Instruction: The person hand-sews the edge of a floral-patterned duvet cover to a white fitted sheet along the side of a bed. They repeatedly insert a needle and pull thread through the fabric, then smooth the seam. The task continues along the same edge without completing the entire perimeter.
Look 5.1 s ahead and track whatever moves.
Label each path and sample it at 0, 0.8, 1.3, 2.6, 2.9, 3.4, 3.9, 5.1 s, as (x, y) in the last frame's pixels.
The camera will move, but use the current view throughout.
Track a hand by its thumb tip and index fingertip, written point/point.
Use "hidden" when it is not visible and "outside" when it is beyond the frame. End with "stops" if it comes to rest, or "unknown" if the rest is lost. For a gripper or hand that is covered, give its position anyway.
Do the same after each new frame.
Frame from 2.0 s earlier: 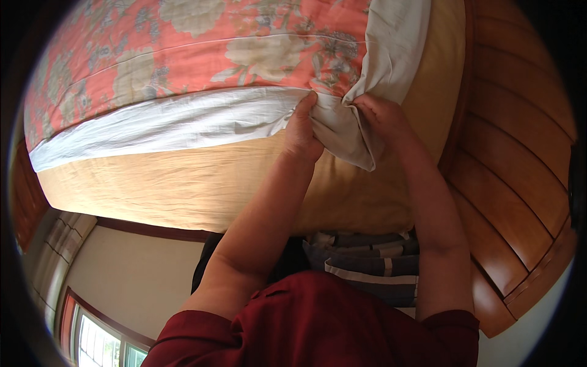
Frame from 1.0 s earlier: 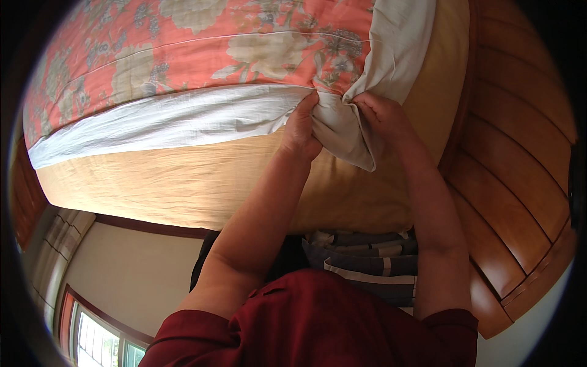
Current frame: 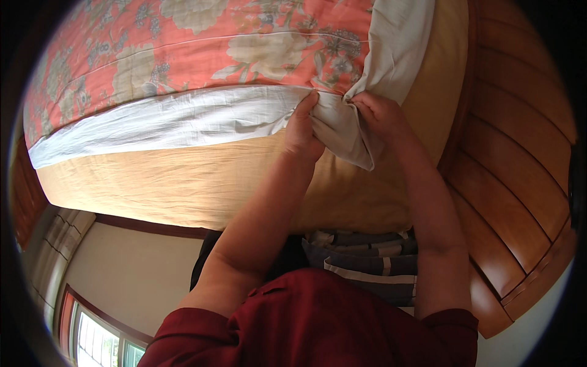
pink floral quilt with white border: (231, 63) (234, 62) (234, 62) (231, 64) (231, 63) (231, 62) (226, 63) (215, 59)
sewing needle: (349, 100) (347, 101) (349, 95) (343, 94) (342, 93) (340, 93) (328, 93) (242, 90)
right hand: (358, 104)/(354, 101) (361, 106)/(355, 102) (358, 99)/(355, 93) (352, 98)/(347, 93) (352, 96)/(347, 93) (349, 96)/(347, 92) (328, 99)/(347, 93) (254, 105)/(254, 102)

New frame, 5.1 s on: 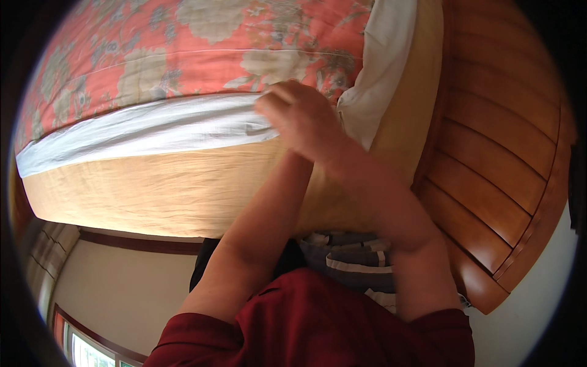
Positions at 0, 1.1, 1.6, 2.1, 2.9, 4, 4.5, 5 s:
pink floral quilt with white border: (229, 69) (207, 43) (176, 28) stops
sewing needle: (260, 97) hidden hidden (445, 328) (311, 263) (348, 306) (340, 300) (316, 296)
long white thread: (229, 51) (479, 244) (472, 264) (350, 144) (175, 160) (242, 167) (189, 145) (141, 213)
left hand: (310, 98)/(316, 97) (304, 100)/(309, 105) (341, 150)/(331, 133) (171, 103)/(168, 105) (70, 232)/(68, 222) (272, 108)/(269, 100) (100, 142)/(103, 142) (67, 269)/(66, 268)

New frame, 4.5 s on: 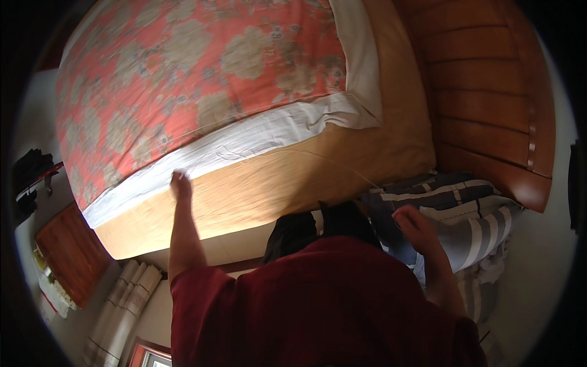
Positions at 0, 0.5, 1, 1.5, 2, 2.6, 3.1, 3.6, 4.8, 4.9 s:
sewing needle: (393, 211) (373, 211) (389, 219) (381, 206) (363, 194) (383, 210) (380, 205) (362, 201) stops
long white thread: (257, 151) (230, 212) (281, 167) (235, 186) (209, 235) (277, 166) (265, 166) (243, 186) stops
left hand: (182, 173)/(183, 174) (157, 288)/(155, 288) (307, 121)/(306, 115) (221, 176)/(220, 181) (172, 311)/(171, 311) (315, 115)/(315, 115) (215, 150)/(214, 153) (151, 253)/(149, 252) (133, 251)/(139, 251) (134, 253)/(138, 255)
right hand: (400, 217)/(396, 217) (382, 215)/(376, 214) (396, 227)/(390, 225) (388, 210)/(384, 210) (376, 194)/(372, 195) (388, 215)/(384, 215) (384, 212)/(379, 212) (370, 207)/(365, 208) (366, 205)/(361, 206) (366, 206)/(361, 206)

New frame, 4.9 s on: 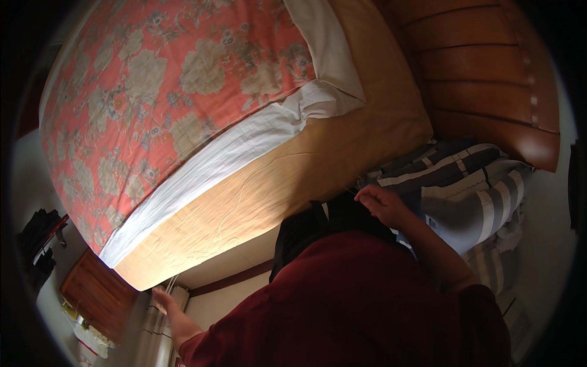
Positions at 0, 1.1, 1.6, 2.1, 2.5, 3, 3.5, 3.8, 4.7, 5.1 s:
pink floral quilt with white border: (178, 99) (178, 99) (178, 99) (178, 99) (180, 96) (195, 96) (203, 96) (206, 95) (215, 95) (215, 95)
sewing needle: (354, 195) (355, 196) (347, 194) (374, 109) (356, 83) (356, 86) (379, 72) (347, 80) (369, 86) (367, 103)
long white thread: (237, 200) (240, 193) (232, 201) (229, 200) (249, 173) (260, 161) (255, 168) (258, 166) (272, 155) (269, 161)
left hand: (153, 285)/(157, 285) (220, 156)/(219, 155) (192, 275)/(189, 273) (278, 140)/(282, 127) (335, 112)/(330, 90) (345, 115)/(337, 92) (354, 115)/(340, 88) (349, 115)/(338, 88) (340, 135)/(345, 135) (281, 129)/(275, 122)
right hand: (361, 199)/(357, 200) (362, 203)/(357, 202) (356, 194)/(352, 195) (373, 104)/(374, 109) (357, 85)/(356, 86) (355, 86)/(351, 87) (373, 76)/(374, 75) (348, 81)/(345, 83) (374, 79)/(369, 82) (374, 102)/(370, 104)

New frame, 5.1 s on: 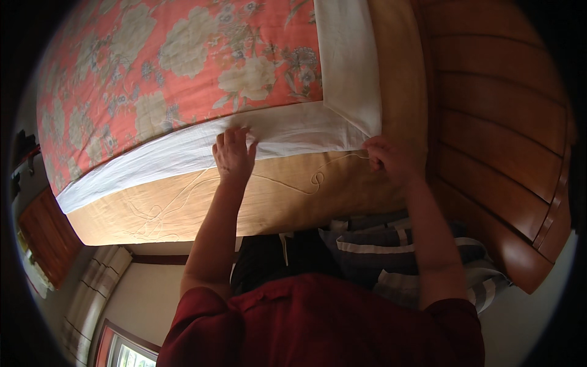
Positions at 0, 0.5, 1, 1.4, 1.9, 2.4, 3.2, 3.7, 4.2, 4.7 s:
pink floral quilt with white border: (189, 79) (189, 79) (189, 79) (194, 85) (190, 93) (190, 99) (192, 91) (193, 83) (198, 70) (207, 73)
sewing needle: (363, 147) (342, 140) (328, 139) (307, 127) (274, 115) (261, 106) (271, 105) (272, 106) (325, 85) (316, 106)
long white thread: (225, 176) (231, 176) (234, 175) (242, 175) (215, 176) (213, 176) (219, 170) (220, 169) (226, 164) (227, 163)
left hand: (253, 141)/(249, 132) (317, 168)/(315, 162) (208, 177)/(207, 174) (217, 156)/(226, 146) (228, 147)/(241, 136) (232, 147)/(247, 135) (260, 121)/(269, 114) (268, 114)/(274, 109) (262, 109)/(276, 106) (260, 111)/(275, 105)
right hand: (372, 149)/(366, 149) (348, 139)/(343, 143) (330, 141)/(328, 141) (309, 132)/(307, 132) (278, 125)/(278, 117) (263, 110)/(268, 105) (288, 114)/(279, 106) (290, 116)/(277, 104) (329, 91)/(325, 96) (326, 107)/(323, 106)

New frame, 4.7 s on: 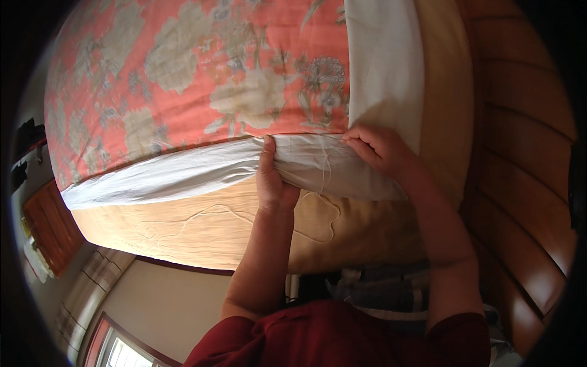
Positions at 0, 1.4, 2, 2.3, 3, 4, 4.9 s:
sewing needle: (338, 139) (328, 137) (325, 136) (331, 138) (326, 137) (318, 139) (310, 138)
left hand: (267, 139)/(287, 131) (269, 139)/(287, 134) (271, 141)/(285, 133) (270, 143)/(284, 133) (268, 143)/(288, 135) (274, 143)/(290, 137) (280, 144)/(288, 135)
right hand: (352, 142)/(348, 140) (343, 140)/(338, 135) (346, 142)/(337, 137) (355, 141)/(343, 138) (343, 139)/(337, 136) (335, 141)/(328, 136) (326, 140)/(320, 134)

